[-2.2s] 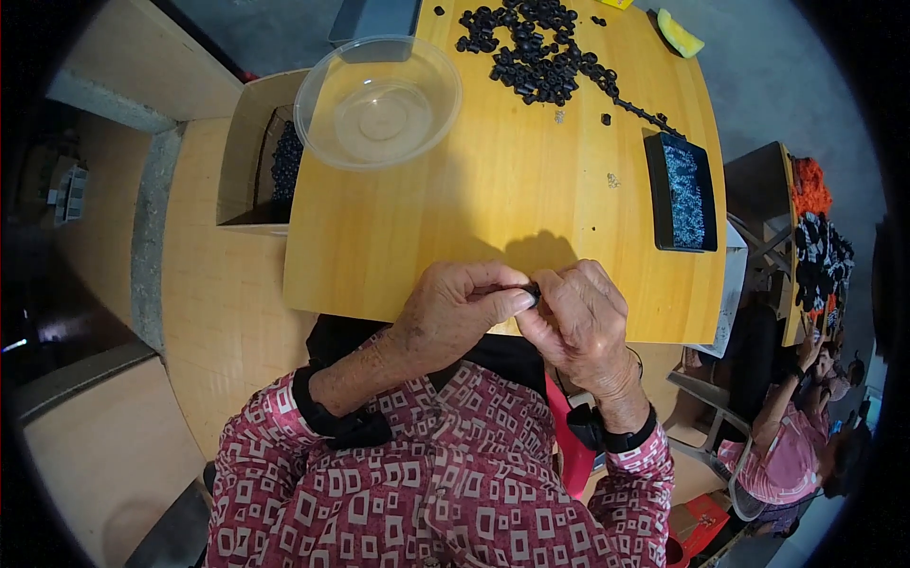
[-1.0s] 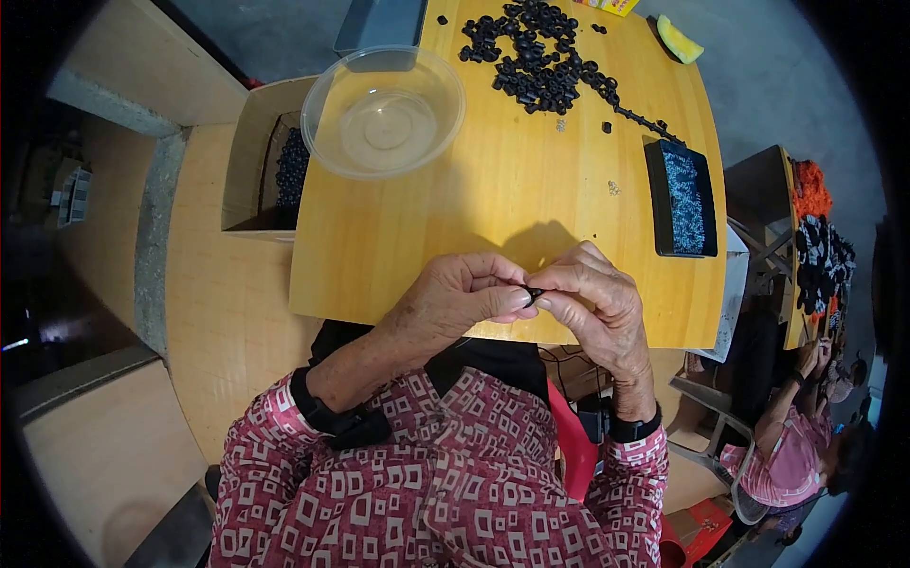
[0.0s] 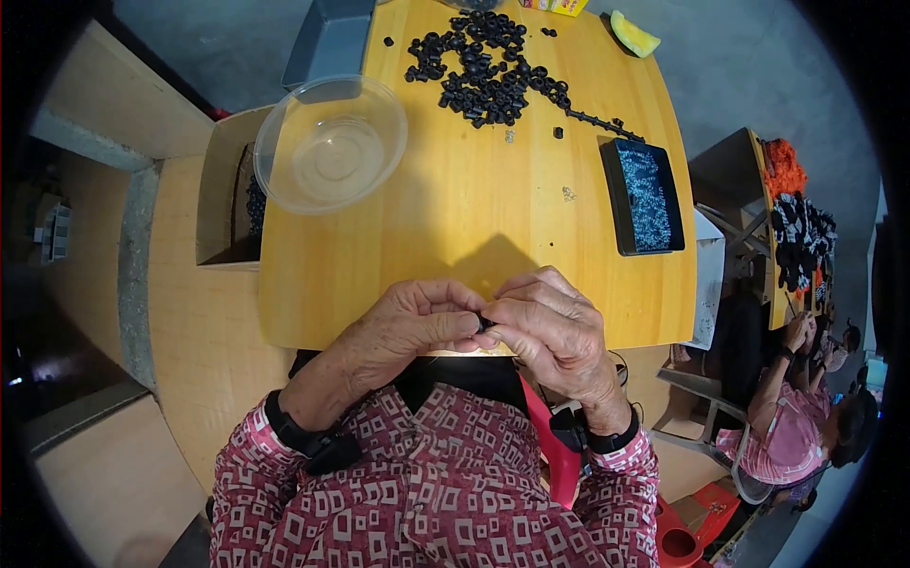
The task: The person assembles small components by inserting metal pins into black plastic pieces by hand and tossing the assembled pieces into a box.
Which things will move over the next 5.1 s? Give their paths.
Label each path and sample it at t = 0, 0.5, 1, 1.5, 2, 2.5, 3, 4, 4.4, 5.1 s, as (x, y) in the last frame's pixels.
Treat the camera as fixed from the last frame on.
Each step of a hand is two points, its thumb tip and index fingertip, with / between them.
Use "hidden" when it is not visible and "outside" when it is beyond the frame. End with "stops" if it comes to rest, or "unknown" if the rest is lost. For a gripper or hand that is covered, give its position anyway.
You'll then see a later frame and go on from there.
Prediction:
small black plastic ring piece: (483, 322) (482, 317) (483, 309) (486, 308) (464, 307) (484, 293) (485, 302) (490, 309) (490, 300) (490, 301)
left hand: (472, 318)/(483, 312) (478, 328)/(480, 309) (476, 323)/(483, 303) (480, 319)/(487, 305) (456, 307)/(465, 295) (472, 300)/(481, 288) (475, 305)/(477, 288) (479, 315)/(479, 270) (479, 311)/(478, 273) (480, 311)/(492, 282)
right hand: (492, 332)/(491, 307) (497, 329)/(494, 315) (494, 322)/(494, 300) (496, 317)/(493, 296) (477, 318)/(475, 288) (475, 315)/(492, 265) (484, 316)/(498, 278) (485, 317)/(497, 288) (499, 310)/(500, 289) (498, 316)/(506, 292)

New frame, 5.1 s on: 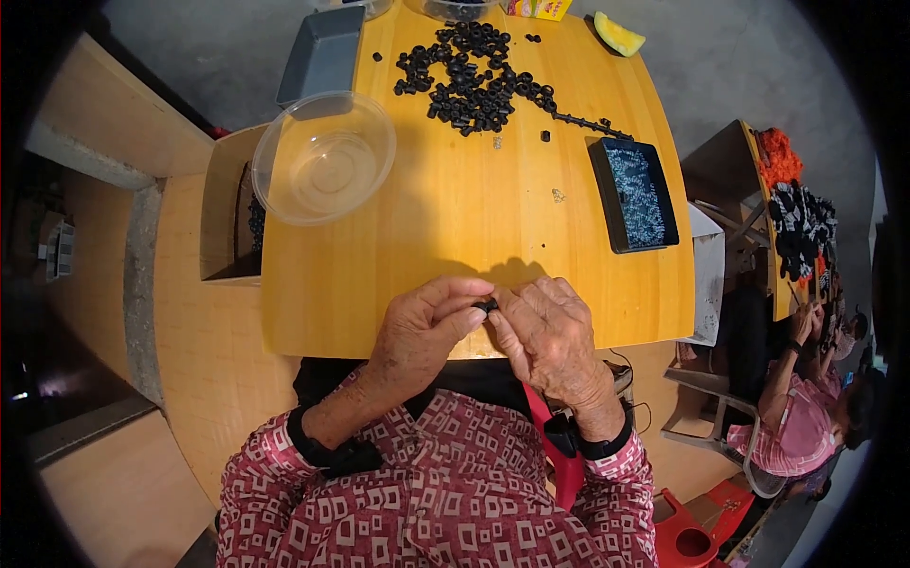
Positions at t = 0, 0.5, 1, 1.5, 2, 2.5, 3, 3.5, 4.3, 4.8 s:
small black plastic ring piece: (486, 305) (487, 309) (483, 300) (478, 306) (468, 290) (469, 283) (458, 282) (460, 282) (457, 266) (446, 264)
small black plastic insert piece: (545, 136) (545, 136) (545, 136) (545, 136) (545, 136) (545, 136) (545, 136) (522, 181) (475, 275) (461, 283)
left hand: (477, 315)/(488, 287) (479, 311)/(483, 285) (478, 310)/(483, 305) (474, 307)/(480, 297) (463, 295)/(473, 278) (460, 286)/(466, 261) (448, 278)/(459, 269) (450, 280)/(457, 269) (454, 282)/(452, 255) (447, 282)/(442, 252)
right hand: (495, 320)/(501, 296) (485, 317)/(497, 289) (479, 316)/(493, 288) (480, 319)/(496, 306) (486, 301)/(480, 263) (474, 297)/(481, 275) (489, 265)/(496, 237) (546, 146)/(550, 140) (483, 287)/(476, 260) (470, 293)/(468, 268)

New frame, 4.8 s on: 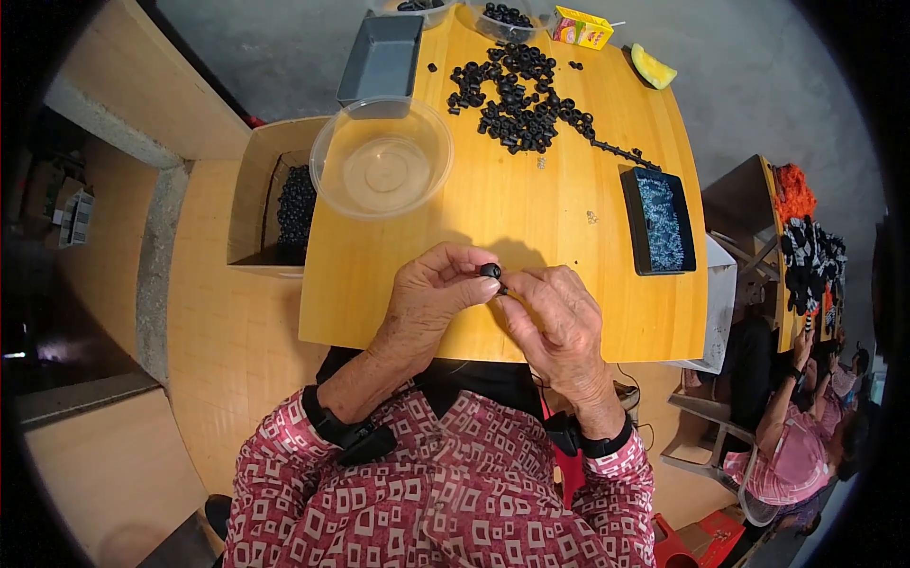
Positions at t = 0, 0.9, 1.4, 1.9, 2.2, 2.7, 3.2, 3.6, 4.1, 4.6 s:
small black plastic ring piece: (489, 271) (502, 280) (509, 291) (513, 298) (510, 297) (508, 302) (511, 303) (513, 303) stops
small black plastic insert piece: (503, 290) (520, 289) (528, 289) (525, 291) (521, 294) hidden hidden hidden (523, 298) (525, 299)
left hand: (489, 288)/(486, 260) (494, 292)/(496, 269) (502, 299)/(510, 280) (506, 306)/(514, 288) (507, 306)/(513, 288) (506, 308)/(512, 291) (512, 305)/(519, 298) (507, 301)/(516, 293) (506, 289)/(516, 290) (510, 299)/(520, 309)
right hand: (510, 300)/(512, 276) (519, 302)/(527, 284) (534, 296)/(539, 280) (533, 303)/(538, 284) (530, 308)/(534, 289) (528, 315)/(522, 293) (514, 320)/(519, 288) (509, 318)/(526, 277) (511, 311)/(531, 279) (515, 311)/(534, 283)

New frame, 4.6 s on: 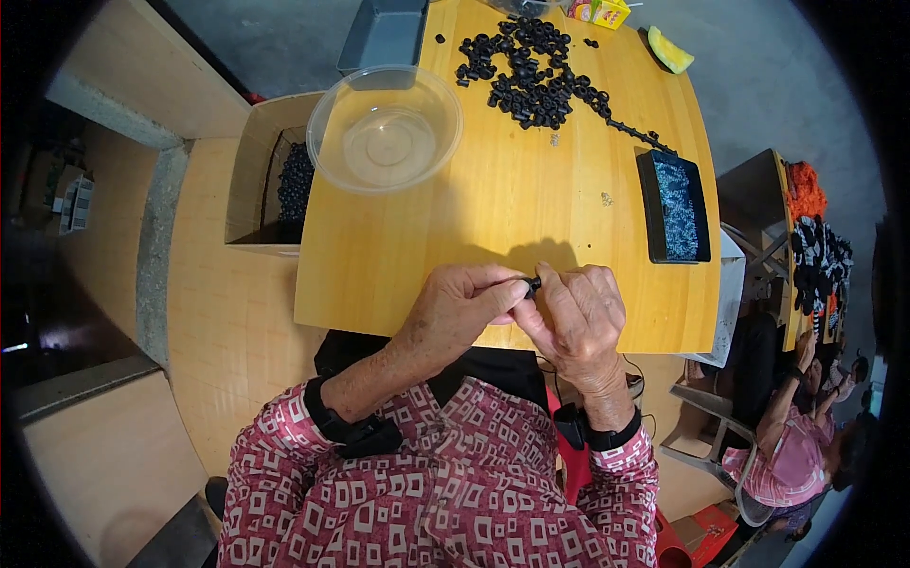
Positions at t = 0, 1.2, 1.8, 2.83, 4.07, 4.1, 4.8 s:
small black plastic ring piece: (529, 287) hidden hidden (524, 369) (535, 361) (535, 361) hidden
left hand: (519, 283)/(529, 293) (537, 261)/(541, 227) (498, 341)/(504, 337) (531, 321)/(558, 303) (518, 354)/(534, 328) (518, 355)/(534, 327) (244, 173)/(241, 159)
right hand: (523, 295)/(545, 267) (521, 298)/(539, 287) (499, 354)/(519, 354) (519, 366)/(536, 365) (531, 361)/(553, 359) (523, 361)/(545, 357) (509, 317)/(516, 315)

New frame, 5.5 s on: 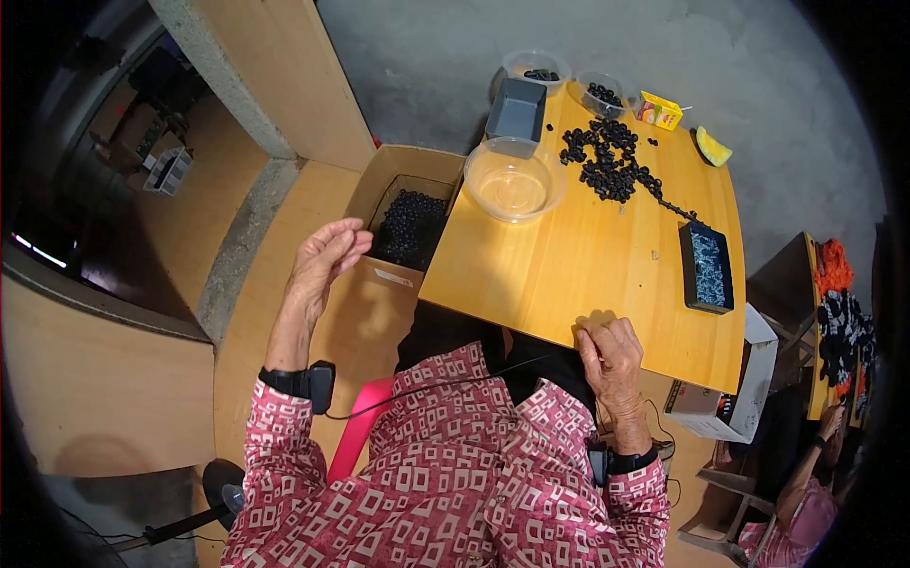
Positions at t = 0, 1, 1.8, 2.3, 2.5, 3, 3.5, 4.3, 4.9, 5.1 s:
pink plastic chair: (643, 394) (643, 394) (643, 394) (621, 461) (618, 462) (636, 457) (635, 436) (632, 415) stops
left hand: (349, 232)/(358, 225) (450, 292)/(440, 258) (371, 296)/(365, 277) (368, 388)/(371, 391) (379, 388)/(377, 390) (372, 411)/(373, 398) (354, 363)/(361, 365) (339, 340)/(333, 338) (403, 278)/(398, 255) (411, 263)/(405, 237)
right hand: (581, 334)/(586, 325) (568, 357)/(589, 322) (589, 413)/(592, 406) (600, 470)/(604, 455) (591, 465)/(593, 464) (624, 467)/(607, 463) (593, 449)/(587, 454) (608, 431)/(606, 423) (715, 338)/(712, 331) (717, 334)/(715, 327)

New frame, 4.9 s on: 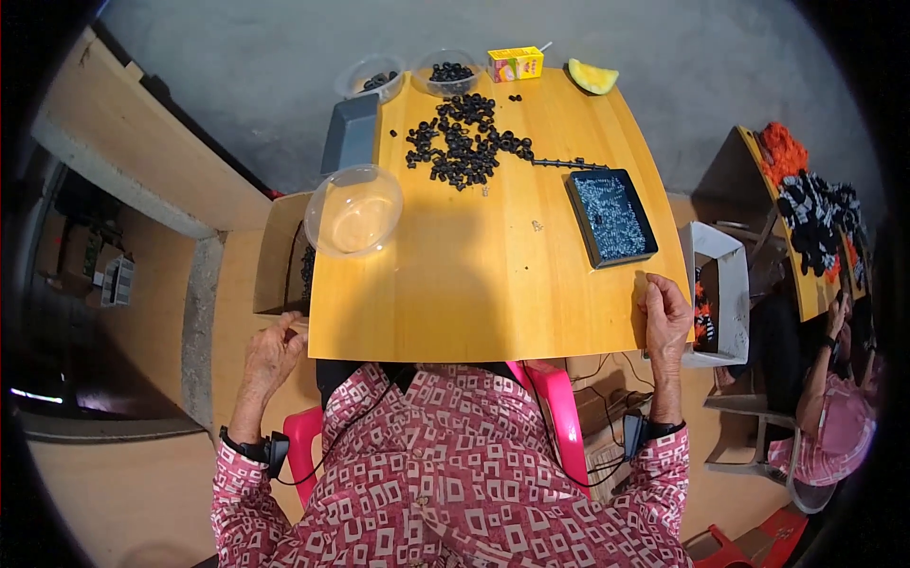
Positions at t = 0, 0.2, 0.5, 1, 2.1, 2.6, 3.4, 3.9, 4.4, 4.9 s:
left hand: (303, 335)/(296, 314) (302, 321)/(292, 298) (301, 314)/(293, 294) (335, 305)/(315, 270) (361, 314)/(352, 294) (355, 319)/(347, 302) (349, 324)/(342, 306) (348, 322)/(340, 303) (349, 320)/(342, 302) (334, 293)/(323, 266)
right hand: (653, 286)/(649, 278) (655, 281)/(651, 273) (652, 284)/(648, 277) (657, 283)/(652, 275) (665, 274)/(666, 265) (657, 278)/(655, 272) (655, 287)/(651, 280) (655, 283)/(652, 277) (626, 237)/(623, 225) (451, 129)/(447, 118)

